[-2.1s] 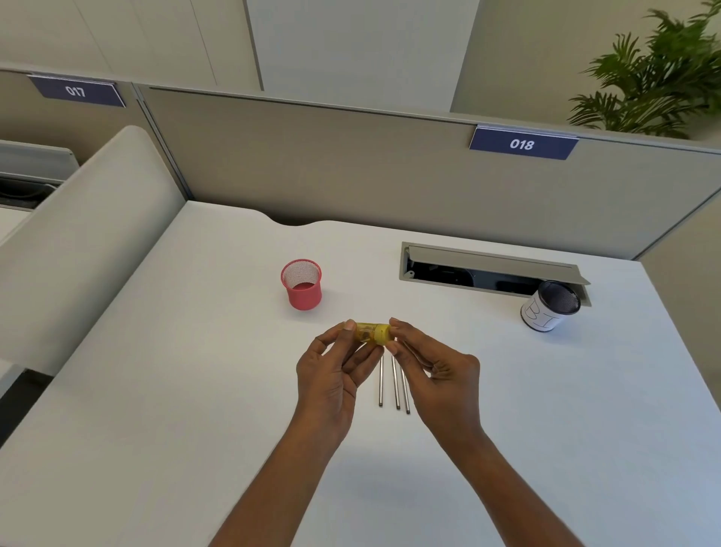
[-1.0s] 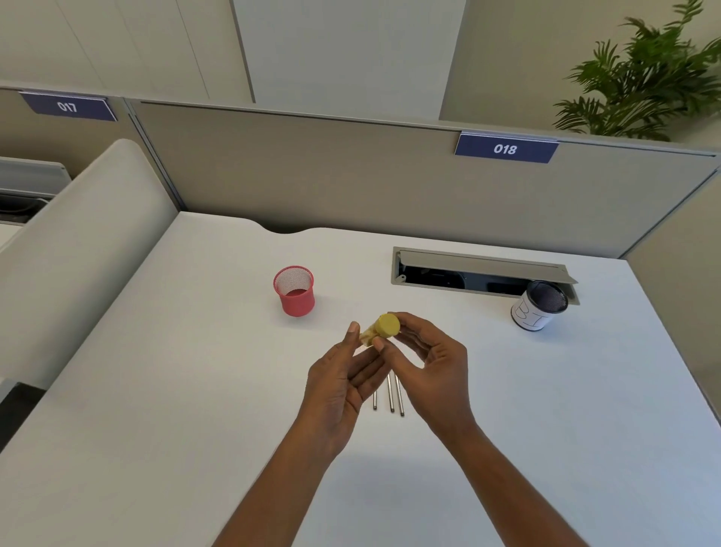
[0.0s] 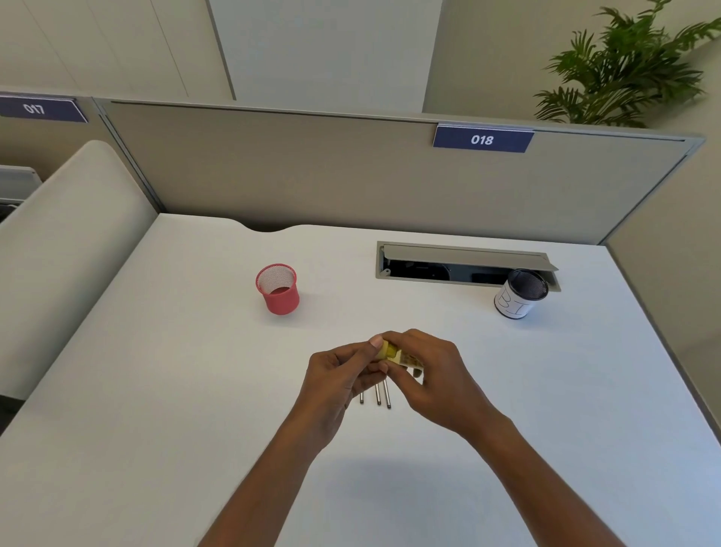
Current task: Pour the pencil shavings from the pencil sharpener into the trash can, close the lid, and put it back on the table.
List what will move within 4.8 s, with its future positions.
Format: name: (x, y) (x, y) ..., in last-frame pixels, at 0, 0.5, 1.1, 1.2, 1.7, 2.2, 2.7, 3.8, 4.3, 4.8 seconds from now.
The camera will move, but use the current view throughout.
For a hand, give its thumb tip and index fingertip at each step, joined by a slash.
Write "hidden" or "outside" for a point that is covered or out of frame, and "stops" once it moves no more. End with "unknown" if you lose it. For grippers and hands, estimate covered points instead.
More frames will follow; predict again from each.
translucent yellow pencil sharpener body: (406, 361) (401, 366) (398, 361) (399, 356) (405, 349) (416, 333) (507, 280) (538, 281) (538, 287) (542, 288)
yellow sharpener lid: (384, 348) (381, 348) (385, 344) (385, 343) (383, 334) (387, 321) (381, 306) (380, 300) (374, 299) (371, 298)
left hand: (379, 341)/(390, 346) (390, 344)/(393, 348) (385, 340)/(390, 344) (381, 337)/(386, 341) (375, 325)/(391, 337) (380, 320)/(394, 319) (374, 310)/(384, 301) (373, 304)/(382, 297) (368, 304)/(377, 295) (364, 302)/(373, 294)
right hand: (383, 362)/(376, 339) (385, 362)/(374, 353) (378, 354)/(375, 330) (376, 356)/(381, 325) (382, 354)/(393, 323) (406, 340)/(410, 323) (500, 291)/(504, 271) (551, 289)/(543, 275) (554, 296)/(536, 279) (554, 297)/(542, 281)

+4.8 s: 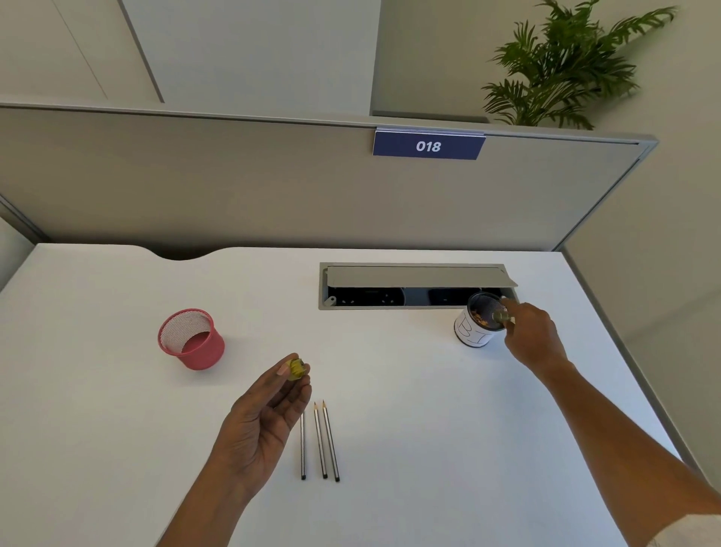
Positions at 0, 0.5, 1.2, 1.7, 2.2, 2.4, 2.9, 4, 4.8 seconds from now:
translucent yellow pencil sharpener body: (504, 317) (510, 312) (383, 320) (295, 376) (269, 392) (270, 399) (270, 416) (276, 413) (266, 390)
yellow sharpener lid: (296, 368) (292, 366) (279, 363) (243, 374) (229, 390) (231, 397) (246, 416) (249, 413) (241, 390)
left hand: (288, 375)/(300, 361) (283, 374)/(297, 361) (271, 369)/(282, 352) (235, 381)/(249, 362) (226, 398)/(237, 370) (228, 402)/(240, 377) (239, 406)/(259, 398) (243, 415)/(254, 393) (229, 392)/(238, 382)
right hand: (517, 328)/(503, 309) (514, 323)/(511, 306) (390, 336)/(390, 310) (302, 384)/(297, 357) (283, 398)/(271, 372) (281, 403)/(270, 377) (285, 417)/(270, 390) (297, 415)/(294, 390) (281, 395)/(277, 373)

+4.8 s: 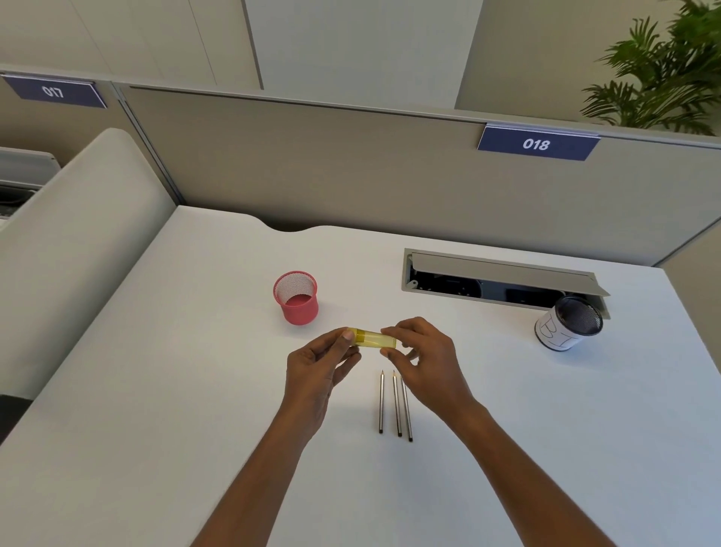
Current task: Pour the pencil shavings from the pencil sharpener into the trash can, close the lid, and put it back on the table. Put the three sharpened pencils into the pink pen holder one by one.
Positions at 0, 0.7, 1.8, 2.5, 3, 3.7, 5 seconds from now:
translucent yellow pencil sharpener body: (377, 339) (350, 337) (338, 340) stops
yellow sharpener lid: (357, 336) (331, 335) (321, 338) stops
striped sharpened pencil: (407, 408) (407, 408) (407, 408) (407, 408) (407, 408) (411, 395) (335, 279)
left hand: (347, 336)/(350, 331) (332, 351)/(325, 334) (323, 356)/(308, 338) (338, 364)/(326, 339) (361, 395)/(355, 377) (368, 413)/(358, 380) (326, 383)/(307, 357)
right hand: (385, 349)/(382, 330) (356, 342)/(355, 330) (355, 346)/(355, 330) (406, 367)/(410, 358) (409, 401)/(413, 402) (420, 406)/(416, 412) (342, 280)/(341, 268)

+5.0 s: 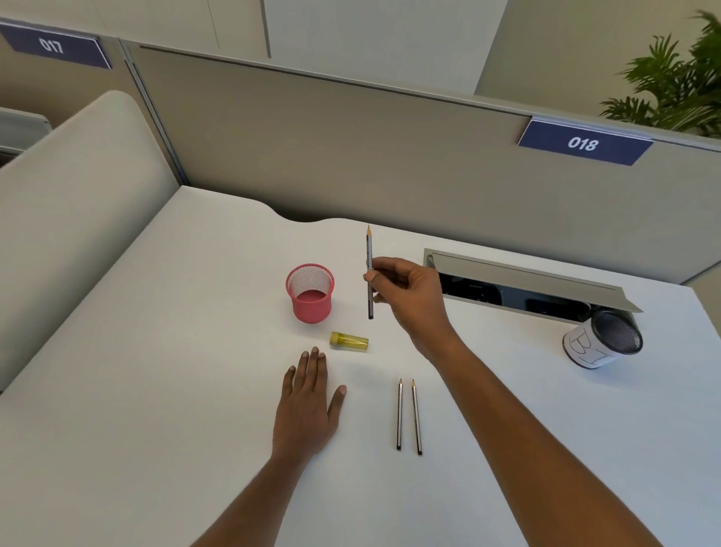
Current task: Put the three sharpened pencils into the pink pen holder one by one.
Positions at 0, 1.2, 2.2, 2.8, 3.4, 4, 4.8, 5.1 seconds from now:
striped sharpened pencil: (370, 272) (295, 278) (304, 282) stops
striped sharpened pencil: (417, 417) (417, 417) (417, 417) (417, 417) (419, 415) (400, 334) (322, 267) (317, 272)
right hand: (373, 275)/(371, 262) (311, 286)/(305, 282) (362, 258)/(366, 256) (419, 373)/(424, 373) (416, 409)/(422, 418) (397, 335)/(400, 338) (323, 265)/(325, 263) (316, 281)/(319, 277)

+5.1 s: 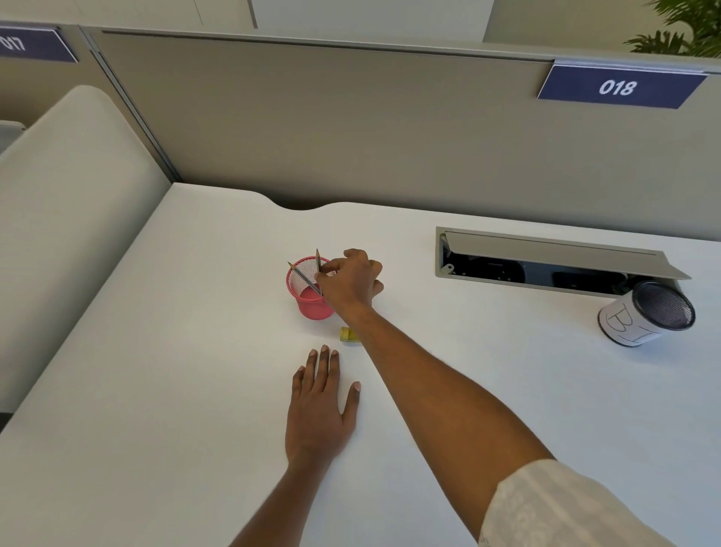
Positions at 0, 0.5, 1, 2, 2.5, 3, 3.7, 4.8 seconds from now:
striped sharpened pencil: (420, 422) (420, 422) (420, 422) (427, 413) (408, 366) (327, 239) (290, 276) (295, 273)
right hand: (320, 276)/(322, 270) (318, 289)/(328, 278) (358, 281)/(361, 276) (420, 400)/(430, 407) (403, 375)/(411, 383) (327, 248)/(333, 250) (303, 271)/(306, 280) (300, 276)/(305, 270)

